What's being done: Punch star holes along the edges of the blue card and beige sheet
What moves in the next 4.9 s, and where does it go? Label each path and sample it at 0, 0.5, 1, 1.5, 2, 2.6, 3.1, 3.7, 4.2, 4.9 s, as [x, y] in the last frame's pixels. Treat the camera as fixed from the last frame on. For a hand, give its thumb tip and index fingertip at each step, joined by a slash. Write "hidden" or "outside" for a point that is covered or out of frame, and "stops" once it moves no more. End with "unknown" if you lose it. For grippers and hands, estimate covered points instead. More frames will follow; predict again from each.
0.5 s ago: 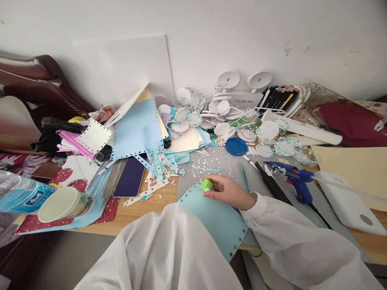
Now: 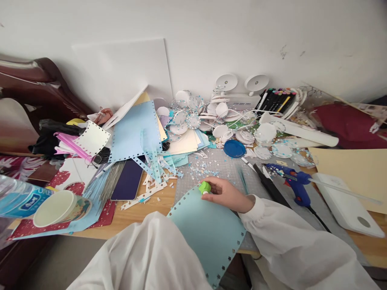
small blue star-edged card: [207, 231] [212, 230] [203, 222] [204, 222] [205, 224] [204, 225] [203, 228] [204, 222] [203, 222] [201, 227]
right hand: [202, 197]/[199, 186] [202, 195]/[202, 187] [201, 197]/[197, 183] [201, 199]/[197, 185] [201, 201]/[199, 189] [202, 197]/[200, 190] [203, 198]/[201, 194] [202, 192]/[203, 186] [203, 194]/[202, 186] [203, 198]/[201, 194]

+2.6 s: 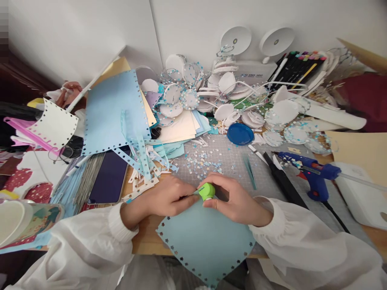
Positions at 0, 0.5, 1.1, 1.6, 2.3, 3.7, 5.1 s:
small blue star-edged card: [206, 238] [203, 240] [205, 234] [204, 235] [202, 239] [199, 236] [195, 234]
left hand: [197, 199]/[183, 204] [207, 212]/[192, 197] [196, 192]/[185, 200] [193, 192]/[182, 200] [207, 212]/[191, 200] [208, 214]/[195, 198] [207, 211]/[197, 194]

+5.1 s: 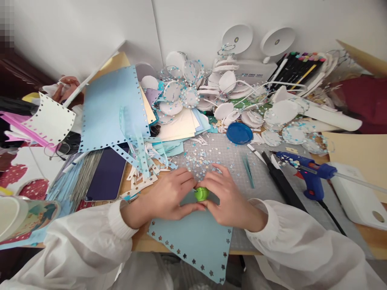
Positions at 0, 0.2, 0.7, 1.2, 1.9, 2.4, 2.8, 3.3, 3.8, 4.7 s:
small blue star-edged card: [193, 232] [195, 230] [195, 224] [193, 227] [193, 226] [188, 225] [190, 227] [196, 225] [186, 222] [185, 225]
left hand: [205, 209]/[195, 192] [202, 198]/[196, 189] [193, 182]/[190, 186] [206, 198]/[200, 182] [209, 205]/[195, 183] [205, 203]/[195, 182] [205, 202]/[196, 188] [201, 209]/[190, 184] [196, 198]/[179, 186] [209, 203]/[192, 188]

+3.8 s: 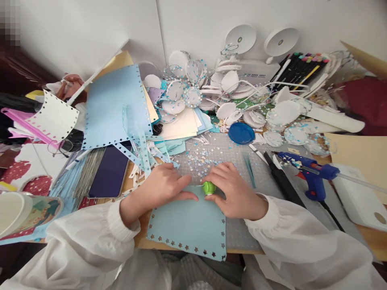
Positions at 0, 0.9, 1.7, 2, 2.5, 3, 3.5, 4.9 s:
green star paper punch: [209, 188] [205, 189] [205, 193] [205, 192] [209, 190] [206, 190] [212, 180] [230, 154]
small blue star-edged card: [188, 220] [187, 222] [181, 225] [181, 225] [178, 222] [178, 224] [181, 220] [179, 225]
left hand: [198, 197]/[181, 184] [211, 201]/[194, 186] [212, 207]/[196, 188] [211, 203]/[196, 191] [208, 210]/[195, 182] [208, 199]/[198, 190] [209, 202]/[202, 180] [203, 197]/[202, 194]
right hand: [206, 195]/[205, 187] [206, 192]/[207, 192] [205, 195]/[210, 197] [206, 194]/[208, 196] [206, 195]/[207, 190] [206, 191]/[208, 194] [207, 187]/[207, 179] [236, 150]/[224, 151]

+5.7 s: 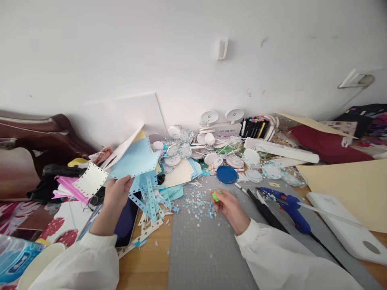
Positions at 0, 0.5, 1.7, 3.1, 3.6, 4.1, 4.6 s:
green star paper punch: [216, 197] [220, 202] [165, 166] hidden hidden outside [386, 277]
small blue star-edged card: [134, 160] [137, 167] [135, 170] [141, 171] stops
beige paper sheet: [139, 136] [139, 136] [157, 168] hidden hidden outside outside
large blue star-edged sheet: [137, 168] [137, 168] [123, 176] [129, 168] stops
left hand: [132, 174]/[126, 173] [134, 182]/[120, 174] [144, 185]/[145, 176] unknown
right hand: [215, 192]/[213, 197] [212, 191]/[213, 193] [157, 170]/[159, 166] unknown

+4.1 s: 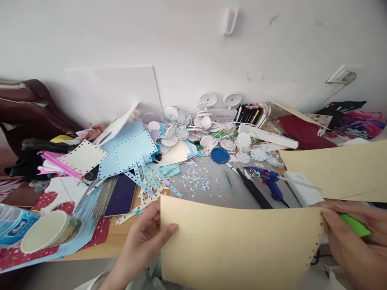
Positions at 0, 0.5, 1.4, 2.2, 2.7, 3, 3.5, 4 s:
green star paper punch: [355, 226] [330, 214] [194, 178] [191, 189] [190, 193] stops
beige paper sheet: [239, 248] [217, 240] [200, 224] [187, 206] [191, 210] [191, 214] [190, 210] [190, 210]
left hand: [174, 226]/[174, 207] [170, 227]/[170, 229] [188, 201]/[177, 212] [184, 202]/[180, 210] [185, 201]/[179, 209] [186, 201]/[180, 209] stops
right hand: [316, 208]/[325, 207] [304, 205]/[304, 201] [194, 186]/[189, 174] [190, 199]/[184, 183] [188, 203]/[184, 187] [188, 202]/[185, 192] stops

